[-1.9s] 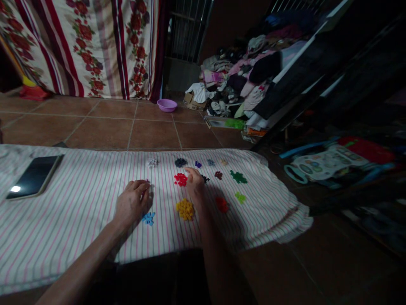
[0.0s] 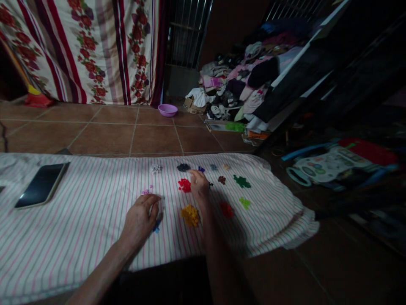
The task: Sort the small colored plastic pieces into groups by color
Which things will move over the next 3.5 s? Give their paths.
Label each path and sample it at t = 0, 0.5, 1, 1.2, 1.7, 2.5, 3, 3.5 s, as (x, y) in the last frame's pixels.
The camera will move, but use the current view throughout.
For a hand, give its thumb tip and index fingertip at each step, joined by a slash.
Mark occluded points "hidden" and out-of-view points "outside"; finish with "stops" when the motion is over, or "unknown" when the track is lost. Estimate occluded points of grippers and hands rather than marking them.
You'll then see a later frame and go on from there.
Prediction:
left hand: (155, 203)/(161, 200) (156, 203)/(163, 201) (147, 204)/(155, 201) (128, 199)/(136, 197) (76, 197)/(83, 193) outside unknown
right hand: (194, 176)/(189, 171) (193, 176)/(188, 171) (175, 182)/(168, 179) (154, 189)/(146, 188) (113, 210)/(106, 211) (105, 216)/(99, 219) stops

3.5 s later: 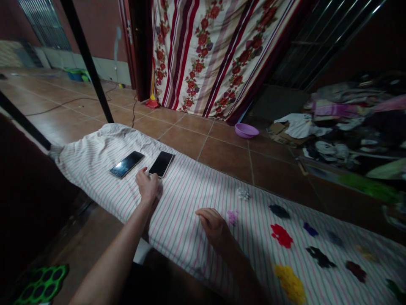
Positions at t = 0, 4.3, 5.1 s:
black smartphone in a pale case: (161, 164) (271, 226) (234, 202)
right hand: (202, 216)/(195, 215) (329, 251)/(280, 222) (235, 270)/(232, 245)

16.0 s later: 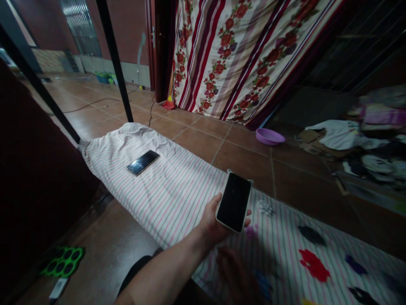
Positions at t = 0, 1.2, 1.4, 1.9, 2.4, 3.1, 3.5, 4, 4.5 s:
black smartphone in a pale case: (234, 202) (234, 214) (230, 212) (229, 210) (225, 211) (226, 210) (231, 212) stops
left hand: (221, 195)/(240, 201) (223, 205)/(237, 211) (220, 204)/(234, 210) (218, 201)/(232, 208) (215, 202)/(230, 207) (217, 203)/(230, 208) (221, 204)/(235, 209) stops
right hand: (227, 260)/(220, 254) (249, 281)/(244, 270) (246, 277)/(240, 269) (245, 276)/(242, 273) (254, 297)/(242, 275) (252, 300)/(244, 268) (250, 293)/(242, 280) (252, 293)/(240, 279) (250, 291)/(238, 285)

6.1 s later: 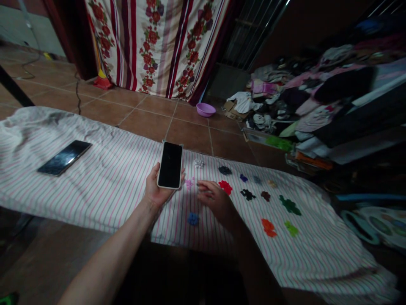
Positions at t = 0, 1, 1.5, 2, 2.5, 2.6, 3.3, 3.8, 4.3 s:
black smartphone in a pale case: (170, 165) (169, 169) (169, 170) (172, 170) (180, 171) (181, 172) (186, 174) (189, 175) (195, 173)
left hand: (161, 164)/(172, 162) (160, 166)/(171, 165) (159, 167)/(171, 166) (163, 167)/(173, 166) (173, 170)/(184, 169) (174, 170)/(184, 170) (180, 172)/(188, 171) (184, 172)/(190, 171) (188, 172)/(193, 168)
right hand: (198, 196)/(194, 185) (185, 185)/(182, 179) (185, 186)/(182, 181) (192, 185)/(189, 177) (221, 186)/(217, 180) (221, 187)/(217, 181) (223, 189)/(221, 183) (223, 194)/(224, 182) (233, 207)/(231, 206)

